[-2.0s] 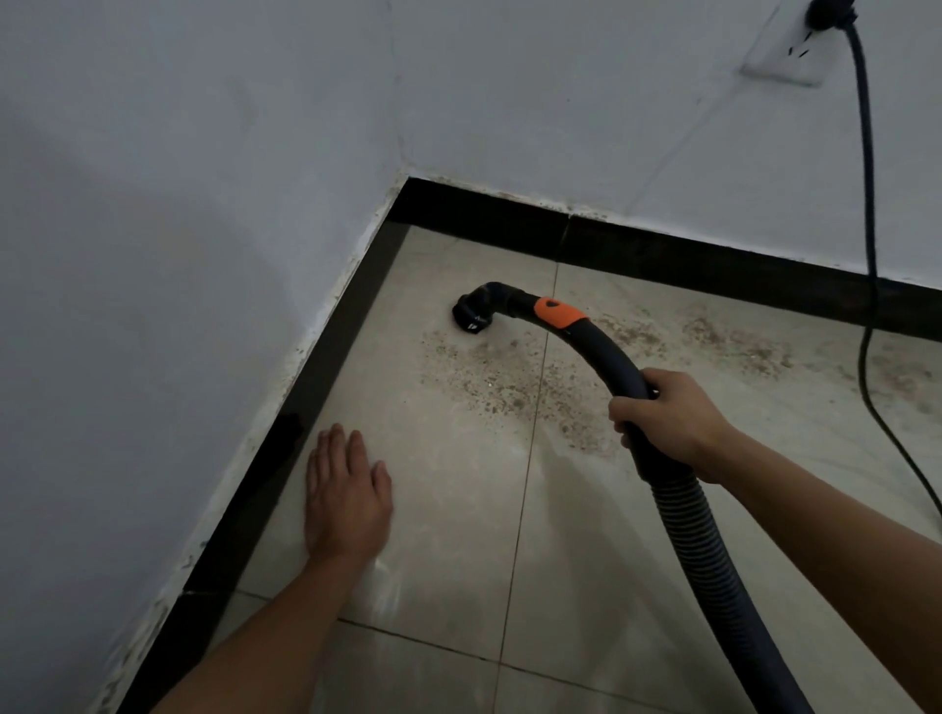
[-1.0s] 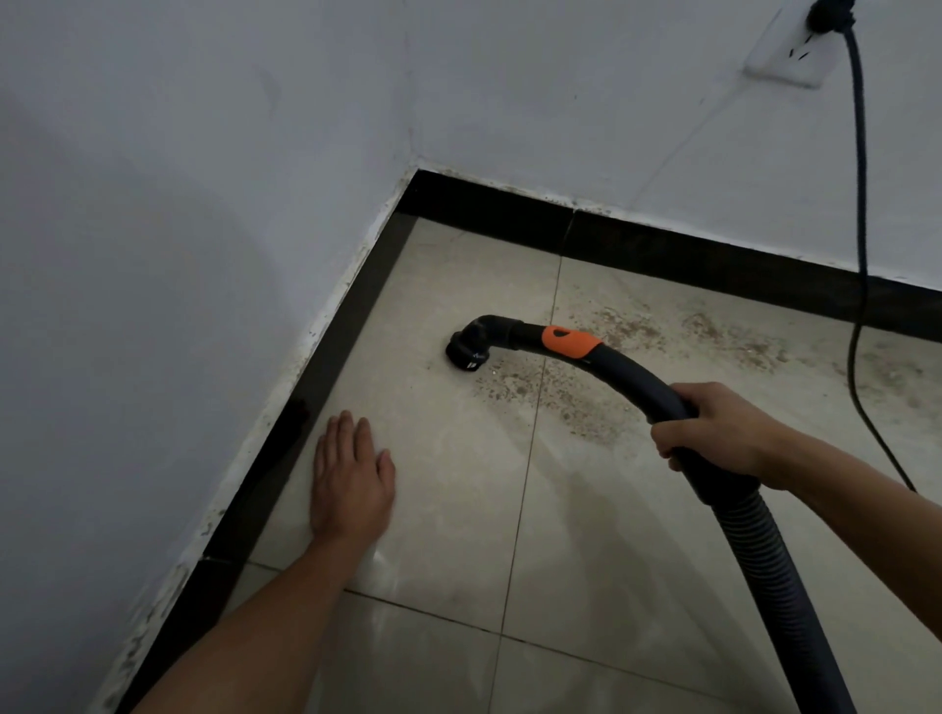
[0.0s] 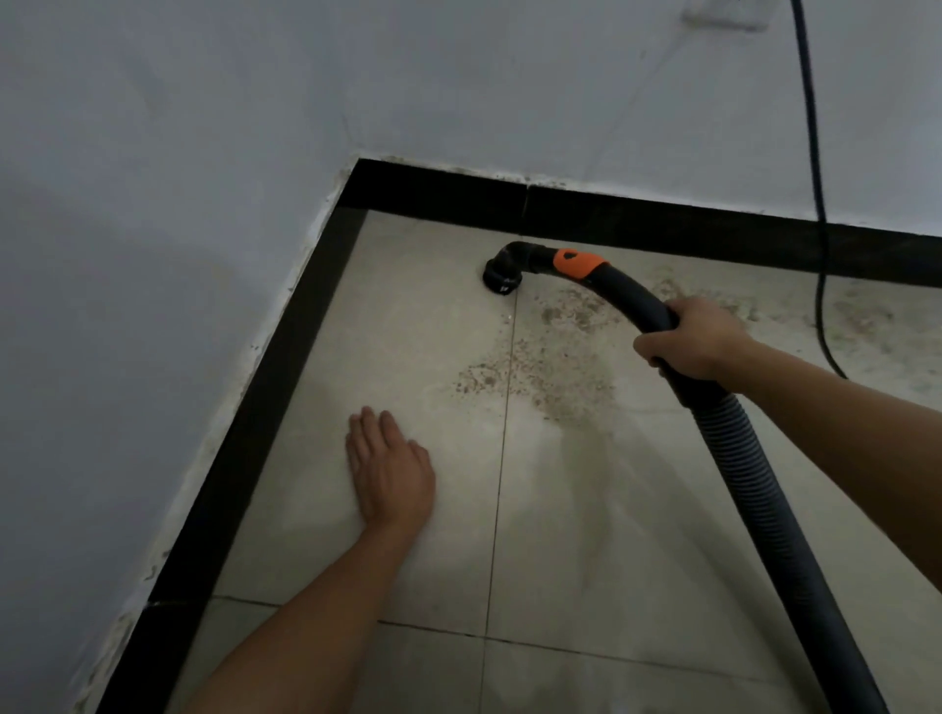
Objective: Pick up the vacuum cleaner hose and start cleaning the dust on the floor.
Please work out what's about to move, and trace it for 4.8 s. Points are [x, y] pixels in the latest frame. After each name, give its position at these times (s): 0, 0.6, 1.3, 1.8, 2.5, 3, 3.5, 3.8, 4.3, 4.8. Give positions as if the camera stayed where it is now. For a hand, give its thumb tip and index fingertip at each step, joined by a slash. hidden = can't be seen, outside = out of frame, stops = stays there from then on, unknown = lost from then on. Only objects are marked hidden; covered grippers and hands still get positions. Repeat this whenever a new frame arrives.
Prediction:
black vacuum hose with orange-trimmed handle and nozzle: [652, 315] [746, 312] [739, 310] [779, 377] [711, 333] [787, 376] [828, 425] [733, 422] [710, 428] [744, 429]
right hand: [636, 348]/[650, 337] [726, 349]/[739, 343] [718, 347]/[731, 337] [754, 416]/[761, 414] [687, 367]/[699, 361] [765, 410]/[779, 405] [806, 469]/[812, 464] [712, 453]/[720, 441] [692, 460]/[698, 442] [722, 460]/[739, 442]

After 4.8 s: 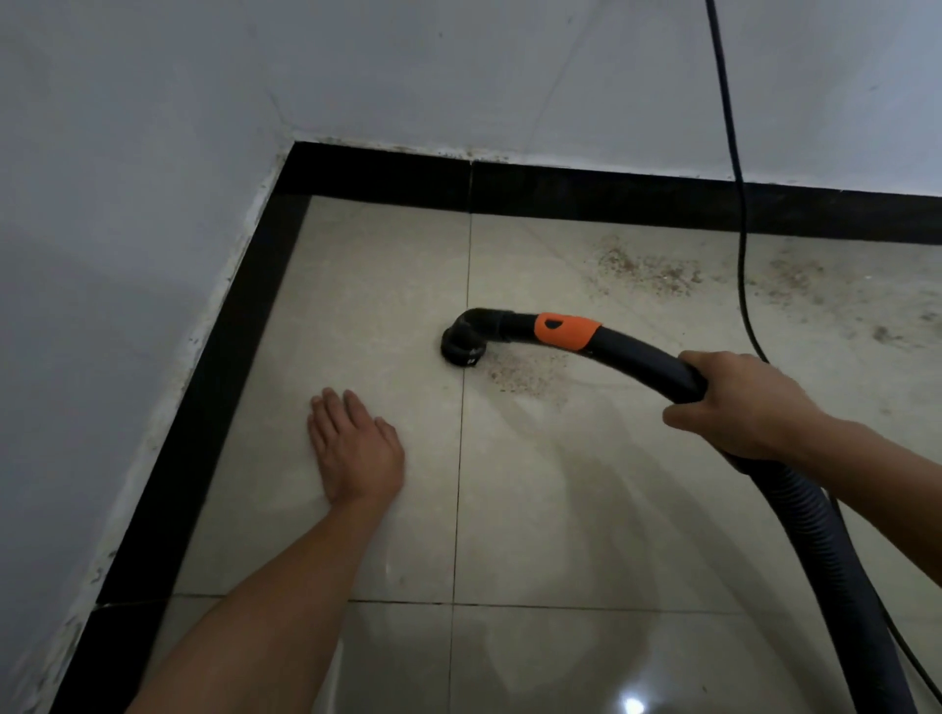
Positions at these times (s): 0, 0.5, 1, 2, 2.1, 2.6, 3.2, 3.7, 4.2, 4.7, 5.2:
black vacuum hose with orange-trimmed handle and nozzle: [680, 381] [791, 381] [842, 493] [705, 449] [728, 460] [824, 494] [812, 483] [816, 430] [747, 319] [826, 352] [760, 333]
left hand: [375, 430]/[341, 405] [375, 432]/[343, 408] [378, 432]/[344, 410] [374, 440]/[346, 410] [375, 438]/[347, 410] [404, 422]/[389, 387] [509, 343]/[494, 317] [518, 342]/[497, 323] stops
right hand: [662, 412]/[676, 394] [768, 417]/[775, 406] [826, 534]/[829, 523] [687, 481]/[701, 467] [711, 493]/[725, 479] [796, 525]/[811, 515] [776, 499]/[807, 496] [778, 431]/[801, 447] [725, 339]/[737, 338] [796, 375]/[810, 372] [737, 354]/[752, 348]

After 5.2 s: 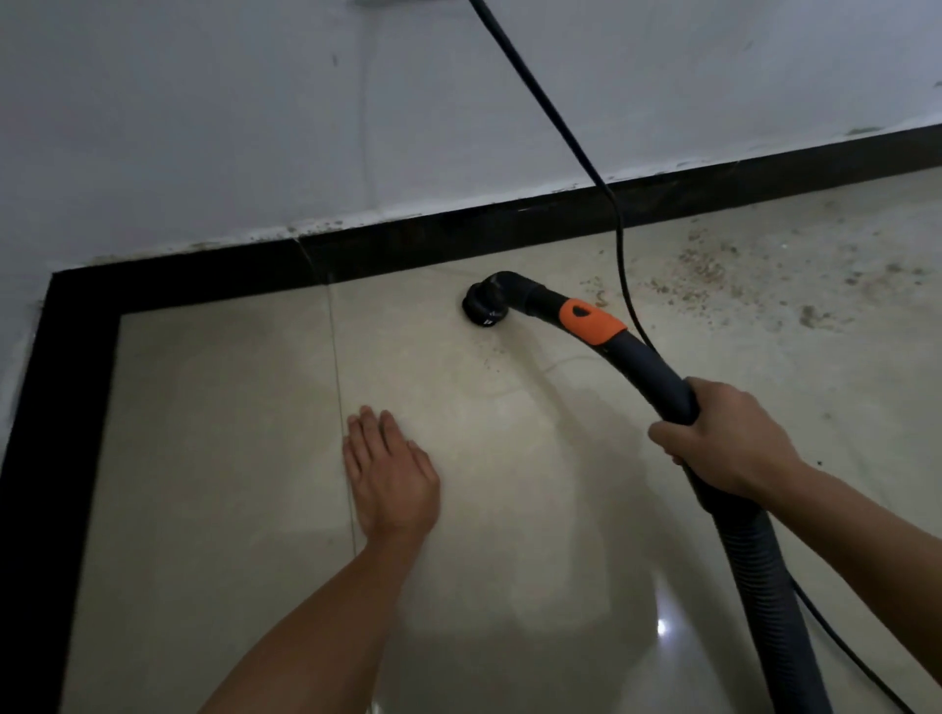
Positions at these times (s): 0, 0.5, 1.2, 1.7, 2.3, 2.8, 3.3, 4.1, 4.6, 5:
black vacuum hose with orange-trimmed handle and nozzle: [673, 399] [810, 535] [734, 520] [769, 457] [696, 356] [868, 517] outside outside outside outside
black power cord: [630, 306] [630, 306] [630, 306] [630, 306] [630, 306] [630, 306] [630, 306] [675, 485] [624, 493] [624, 493]
left hand: [407, 446]/[383, 424] [409, 451]/[383, 423] [409, 453]/[384, 427] [411, 454]/[383, 426] [409, 453]/[383, 425] [411, 455]/[384, 432] [483, 462]/[473, 420] [513, 471]/[492, 433] [506, 470]/[491, 434] [526, 469]/[522, 425]
right hand: [652, 430]/[667, 418] [778, 574]/[791, 566] [707, 549]/[732, 542] [731, 487]/[748, 490] [674, 392]/[689, 386] [827, 558]/[842, 564] outside outside outside outside

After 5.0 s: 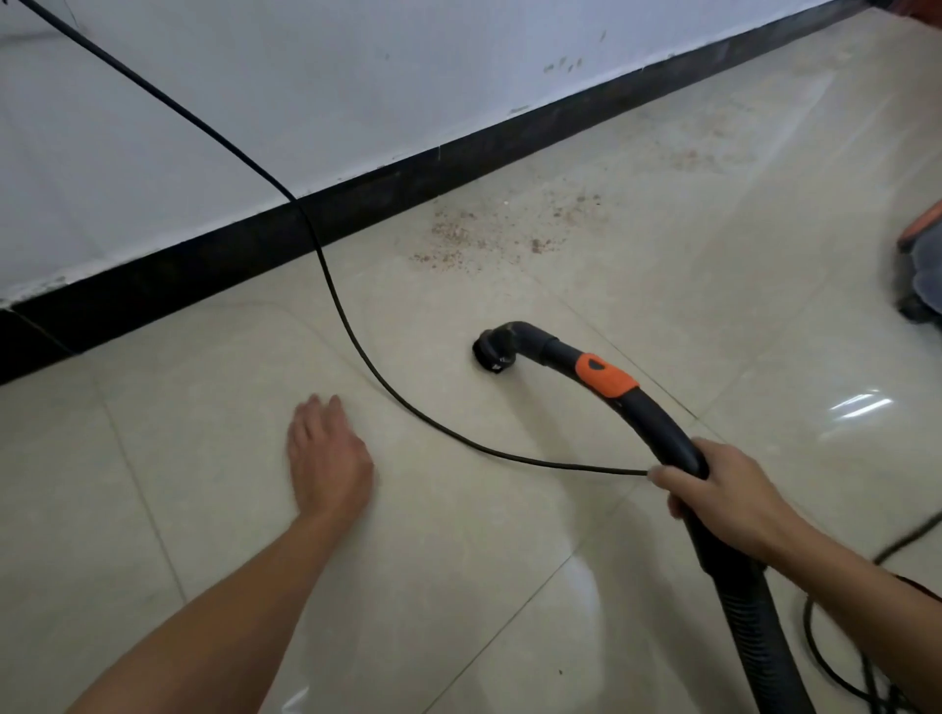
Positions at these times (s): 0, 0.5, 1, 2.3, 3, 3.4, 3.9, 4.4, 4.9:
black vacuum hose with orange-trimmed handle and nozzle: [679, 452] [597, 357] [497, 266] [651, 326] [579, 274] [582, 298] [552, 240] [522, 248] [634, 279]
left hand: [344, 440]/[329, 405] [396, 338]/[365, 328] [393, 335]/[362, 323] [395, 347]/[365, 332] stops
right hand: [652, 475]/[668, 481] [575, 375]/[585, 375] [484, 286]/[495, 283] [633, 351]/[641, 353] [563, 297]/[574, 294] [566, 319]/[577, 311] [539, 264]/[548, 262] [508, 268]/[520, 264] [624, 305]/[638, 296]

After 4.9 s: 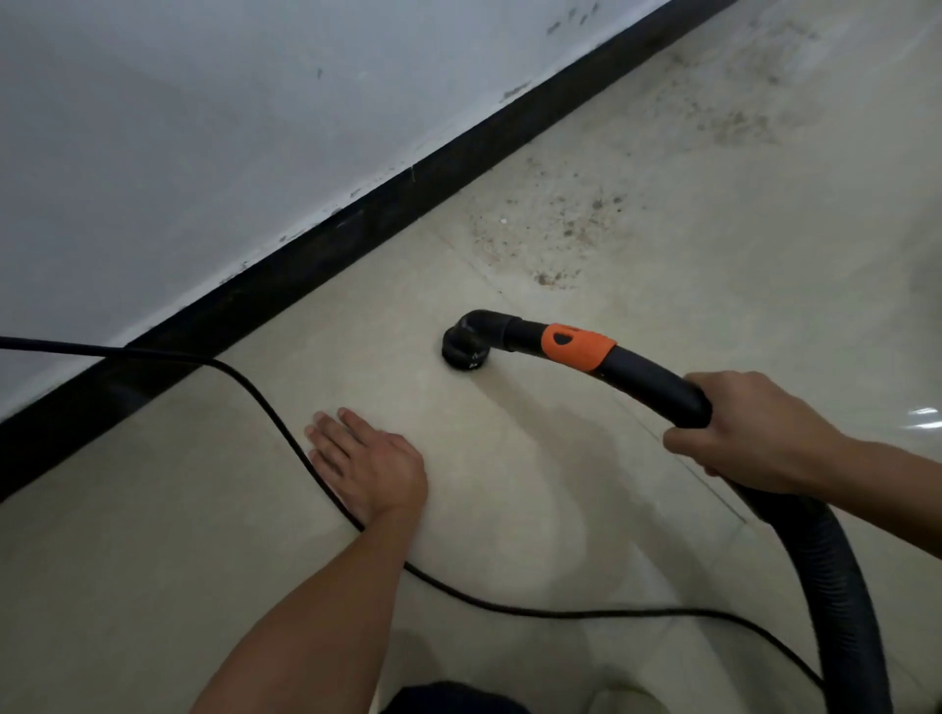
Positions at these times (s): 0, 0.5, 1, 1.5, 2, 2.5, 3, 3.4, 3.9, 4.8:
black vacuum hose with orange-trimmed handle and nozzle: [681, 402] [831, 522] [669, 367] [605, 266] [722, 340] [617, 313] [808, 396] [678, 262] [631, 235] [736, 330]
left hand: [384, 441]/[342, 422] [390, 436]/[351, 410] [436, 338]/[406, 320] [440, 337]/[408, 326] [440, 338]/[407, 318] [428, 346]/[406, 315] [490, 309]/[469, 282] stops
right hand: [668, 439]/[686, 427] [787, 542]/[807, 559] [639, 382]/[652, 385] [585, 289]/[594, 285] [698, 372]/[710, 374] [601, 344]/[611, 337] [772, 424]/[784, 433] [654, 290]/[664, 296] [618, 264]/[626, 259] [711, 360]/[723, 359]

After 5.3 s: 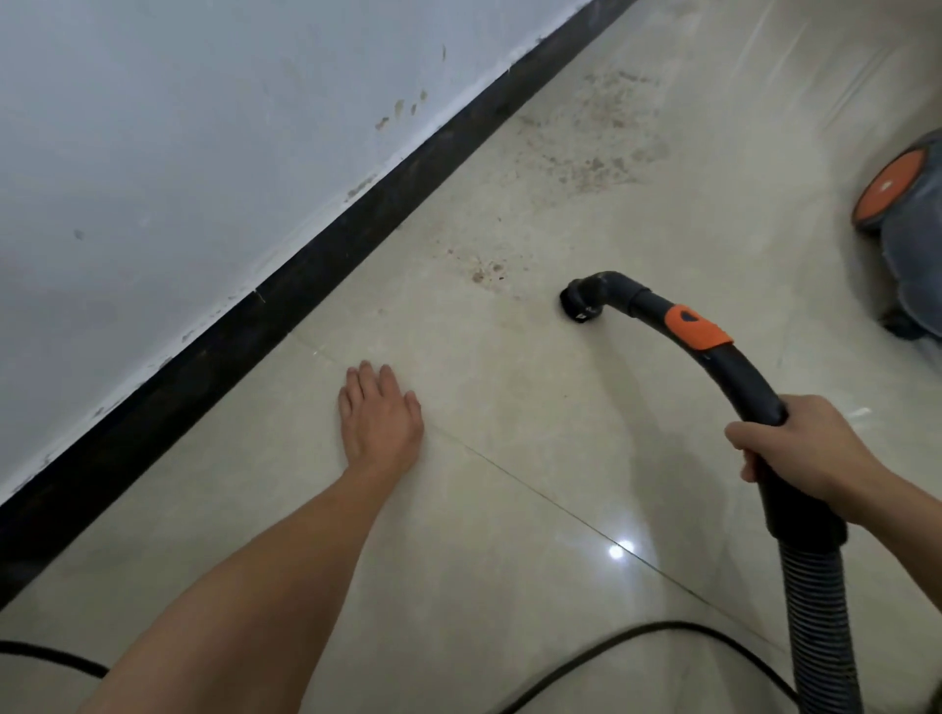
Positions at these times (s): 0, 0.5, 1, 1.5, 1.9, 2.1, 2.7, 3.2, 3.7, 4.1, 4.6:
black vacuum hose with orange-trimmed handle and nozzle: [758, 403] [615, 315] [543, 262] [679, 321] [568, 283] [705, 366] [840, 438] [705, 280] [579, 194] [636, 203] [754, 250]
left hand: [405, 392]/[377, 365] [403, 353]/[372, 336] [401, 355]/[373, 340] [401, 354]/[373, 341] [400, 357]/[373, 343] [401, 361]/[371, 344] [445, 304]/[418, 288] [450, 296]/[420, 283] [451, 294]/[423, 286] [451, 299]/[422, 285] [450, 295]/[419, 280]
right hand: [730, 440]/[745, 452] [598, 346]/[609, 350] [533, 290]/[541, 287] [661, 358]/[672, 352] [559, 316]/[565, 306] [692, 408]/[702, 397] [823, 482]/[824, 464] [686, 310]/[699, 304] [571, 223]/[579, 212] [628, 234]/[634, 221] [739, 286]/[747, 278]

